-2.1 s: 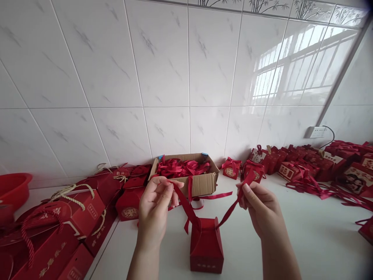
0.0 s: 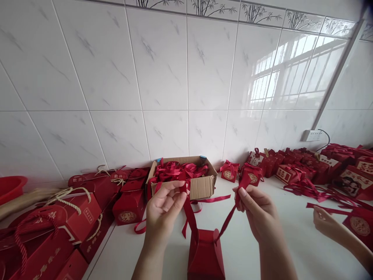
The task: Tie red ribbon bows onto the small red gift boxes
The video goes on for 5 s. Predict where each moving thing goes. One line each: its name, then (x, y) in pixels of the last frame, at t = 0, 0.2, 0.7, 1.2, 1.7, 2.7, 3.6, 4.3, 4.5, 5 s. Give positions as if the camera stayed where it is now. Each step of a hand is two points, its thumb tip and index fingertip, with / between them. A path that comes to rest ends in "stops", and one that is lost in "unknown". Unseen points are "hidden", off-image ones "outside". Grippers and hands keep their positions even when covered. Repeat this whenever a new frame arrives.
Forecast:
small red gift box with ribbon: (206, 255) (206, 255) (206, 255) (206, 255) (206, 255) (206, 255) (206, 255) (206, 255) (206, 255) outside
red satin ribbon: (192, 222) (194, 222) (194, 220) (195, 216) (197, 220) (205, 207) (207, 202) (208, 246) (207, 247) (209, 249)
left hand: (186, 194)/(183, 185) (192, 196)/(185, 187) (191, 198)/(192, 189) (189, 197)/(190, 187) (198, 201)/(197, 196) (202, 199)/(200, 193) (199, 197)/(201, 195) (142, 241)/(149, 235) (166, 243)/(167, 239) (202, 257)/(194, 250)
right hand: (240, 191)/(234, 194) (240, 191)/(234, 194) (240, 192)/(235, 198) (240, 192)/(234, 193) (226, 193)/(221, 195) (215, 206)/(204, 214) (219, 200)/(210, 201) (276, 246)/(273, 253) (264, 243)/(262, 232) (219, 238)/(226, 251)

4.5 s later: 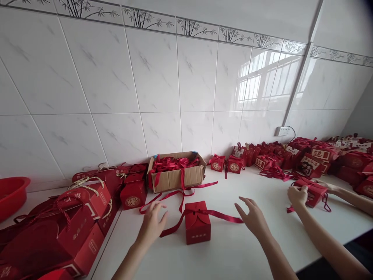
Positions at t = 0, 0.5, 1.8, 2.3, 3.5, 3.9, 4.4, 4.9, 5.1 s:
small red gift box with ribbon: (198, 223) (200, 222) (201, 235) (202, 235) (201, 242) (200, 244) stops
red satin ribbon: (198, 212) (199, 213) (201, 223) (201, 225) (200, 221) (199, 219) (198, 220) stops
left hand: (168, 211)/(168, 209) (194, 215)/(188, 214) (193, 224)/(182, 229) (194, 225)/(182, 229) (197, 215)/(201, 221) (194, 210)/(197, 208) (194, 221)/(195, 223) (197, 225)/(195, 227) (196, 229)/(195, 230)
right hand: (236, 205)/(236, 200) (205, 204)/(211, 213) (208, 214)/(221, 224) (217, 224)/(219, 237) (201, 223)/(198, 230) (199, 221)/(200, 232) (199, 220)/(201, 220) (201, 219)/(202, 223) (202, 220)/(199, 224)

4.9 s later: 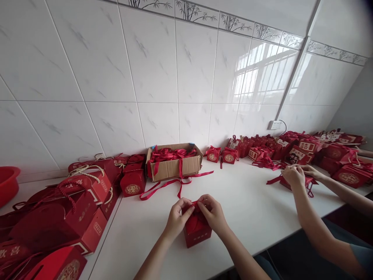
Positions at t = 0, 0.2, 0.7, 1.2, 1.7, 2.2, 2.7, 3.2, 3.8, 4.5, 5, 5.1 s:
red satin ribbon: (195, 205) (196, 205) (196, 206) (197, 205) (200, 213) (199, 212) (197, 209) (195, 213) (195, 215) (200, 212) (202, 215) (202, 215)
left hand: (194, 207)/(193, 209) (194, 210)/(193, 211) (192, 208)/(193, 211) (194, 208)/(194, 208) (195, 211)/(195, 212) (196, 212)/(196, 212) (195, 212)/(196, 213) (188, 213)/(191, 215) (192, 209)/(190, 218) (195, 207)/(186, 213) (199, 212)/(189, 217) (199, 214)/(192, 217)
right hand: (199, 202)/(199, 205) (199, 202)/(197, 206) (198, 209)/(196, 213) (199, 207)/(196, 215) (209, 213)/(208, 216) (204, 210)/(199, 210) (200, 208)/(196, 203) (209, 212)/(195, 213) (207, 215)/(191, 219) (206, 206)/(205, 202) (206, 201)/(209, 200) (206, 202)/(207, 197)

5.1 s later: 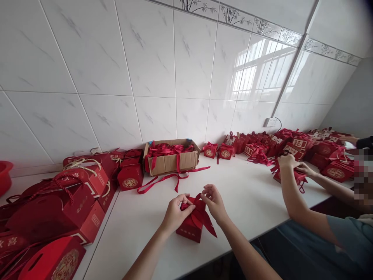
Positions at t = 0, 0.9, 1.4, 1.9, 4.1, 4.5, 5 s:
small red gift box with ribbon: (191, 222) (191, 227) (191, 228) (192, 224) (220, 155) stops
red satin ribbon: (198, 207) (198, 209) (197, 210) (221, 148) stops
red gift box with red cord handle: (71, 198) (71, 198) (71, 198) (71, 198) hidden (167, 210) (167, 210)
red gift box with gold rope handle: (92, 176) (92, 176) (92, 176) (92, 176) (92, 176) (92, 176) (85, 181)
left hand: (195, 205)/(189, 208) (193, 205)/(186, 210) (195, 208)/(186, 212) (185, 199)/(183, 198) unknown
right hand: (202, 194)/(204, 190) (196, 196)/(198, 203) (199, 195)/(200, 203) (198, 253)/(201, 201) (216, 196)/(220, 189) stops

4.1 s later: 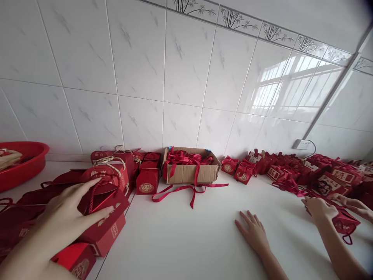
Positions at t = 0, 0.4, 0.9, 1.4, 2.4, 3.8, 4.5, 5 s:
red gift box with gold rope handle: (111, 175) (111, 175) (112, 178) (161, 173) (195, 188) stops
small red gift box without handle: hidden hidden hidden hidden (186, 174) (228, 207) stops

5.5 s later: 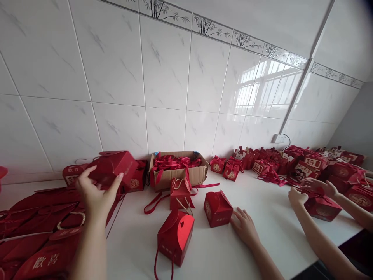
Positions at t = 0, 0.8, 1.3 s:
red gift box with red cord handle: (175, 237) (179, 236) (169, 233)
red gift box with round floral emblem: (149, 210) (235, 265) (235, 265)
right hand: (231, 218)/(231, 211) (233, 218)/(231, 211) (243, 229)/(239, 223)

